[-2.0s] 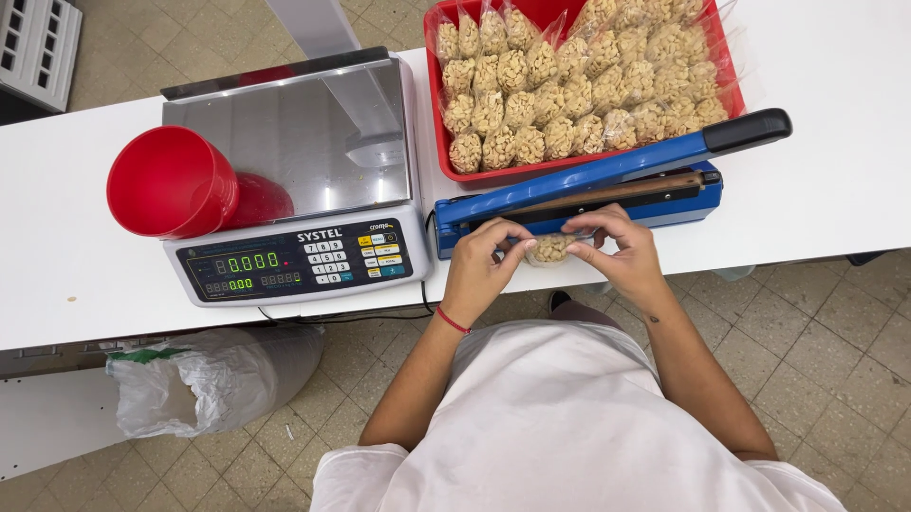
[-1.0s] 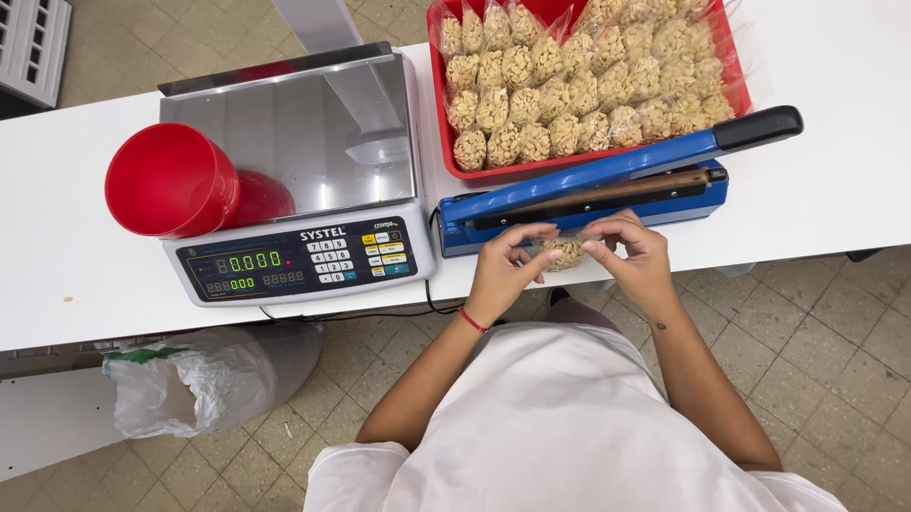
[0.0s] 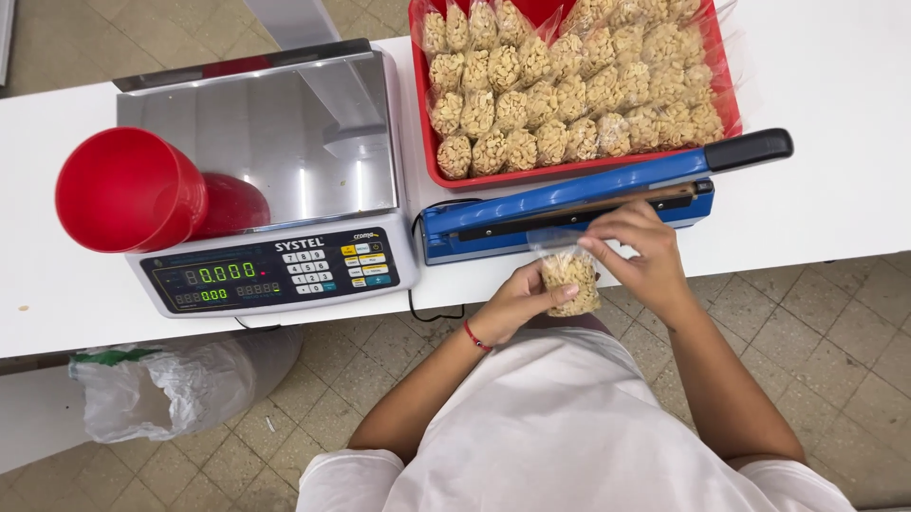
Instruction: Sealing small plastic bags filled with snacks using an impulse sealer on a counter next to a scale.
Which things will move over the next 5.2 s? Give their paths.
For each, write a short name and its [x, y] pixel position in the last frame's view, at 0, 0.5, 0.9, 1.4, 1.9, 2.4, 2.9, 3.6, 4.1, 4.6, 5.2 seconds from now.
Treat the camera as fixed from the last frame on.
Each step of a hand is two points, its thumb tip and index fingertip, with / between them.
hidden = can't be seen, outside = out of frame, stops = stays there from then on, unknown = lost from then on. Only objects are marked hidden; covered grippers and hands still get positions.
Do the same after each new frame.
small clear bag of peanuts: [569, 280] [569, 252] [573, 250] [567, 255] [568, 249] stops
blue impulse sealer lever with black handle: [609, 185] [609, 185] [609, 185] [609, 185] [609, 185] [603, 188] [584, 203] stops
left hand: [578, 290]/[581, 268] [575, 256]/[572, 248] [579, 250]/[576, 245] [576, 250]/[573, 243] [577, 246]/[575, 239] stops
right hand: [579, 239]/[583, 241] [585, 190]/[595, 193] [599, 227]/[583, 206] [591, 273]/[533, 219] [601, 259]/[555, 208] [776, 158]/[764, 131] [678, 187]/[660, 170] stops

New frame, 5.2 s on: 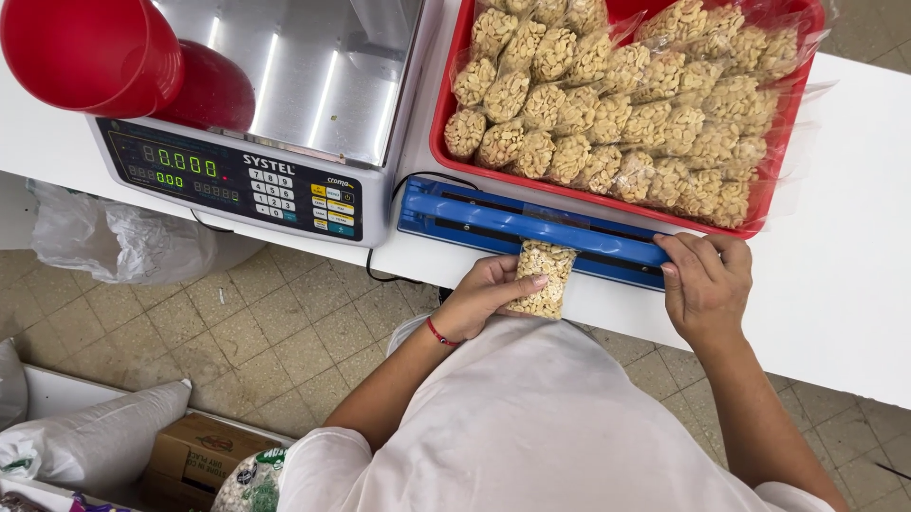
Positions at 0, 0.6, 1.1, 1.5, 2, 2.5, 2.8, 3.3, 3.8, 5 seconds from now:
small clear bag of peanuts: [542, 277] [542, 277] [541, 278] [540, 278] [535, 280] [532, 282] [537, 279] [537, 279] [537, 280] outside
blue impulse sealer lever with black handle: [571, 238] [584, 237] [592, 242] stops
left hand: [543, 282]/[554, 270] [542, 282]/[551, 271] [547, 281]/[549, 271] [545, 281]/[547, 271] [544, 283]/[546, 273] [543, 282]/[545, 272] [542, 283]/[543, 273] [544, 283]/[545, 273] [539, 282]/[545, 273] outside
right hand: [671, 262]/[659, 237] [717, 281]/[707, 239] [602, 321]/[605, 266] [580, 318]/[583, 249] [564, 315]/[549, 240] [535, 318]/[509, 239] [602, 255]/[599, 231] [575, 236]/[586, 228] [583, 234]/[590, 231] [776, 255]/[767, 252]

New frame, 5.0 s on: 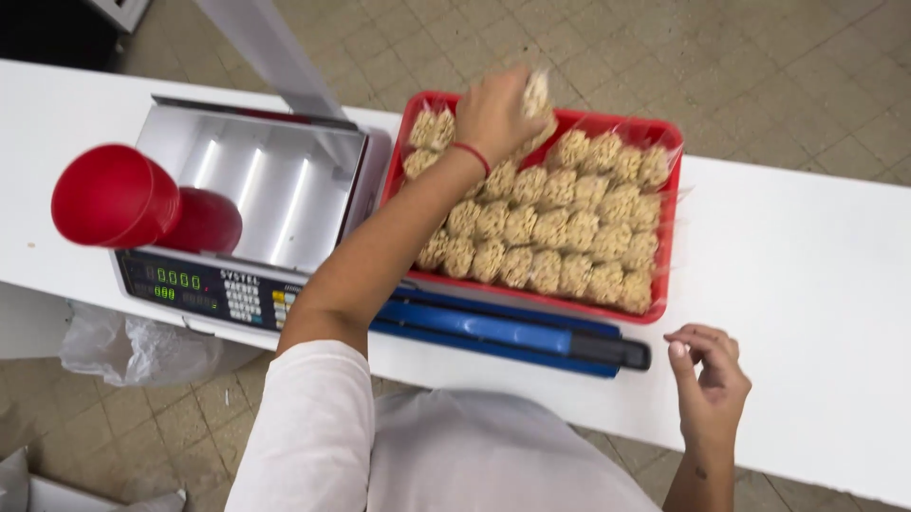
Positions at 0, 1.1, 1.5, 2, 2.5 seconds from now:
small clear bag of peanuts: [534, 100] [536, 159] [530, 154] [526, 161] [526, 161]
left hand: [546, 124]/[531, 100] [594, 150]/[578, 141] [525, 120]/[523, 137] [584, 144]/[585, 142] [589, 118]/[593, 110]
right hand: [675, 343]/[669, 341] [690, 318]/[685, 311] [686, 315]/[682, 308] [687, 316]/[681, 308] [723, 328]/[719, 320]

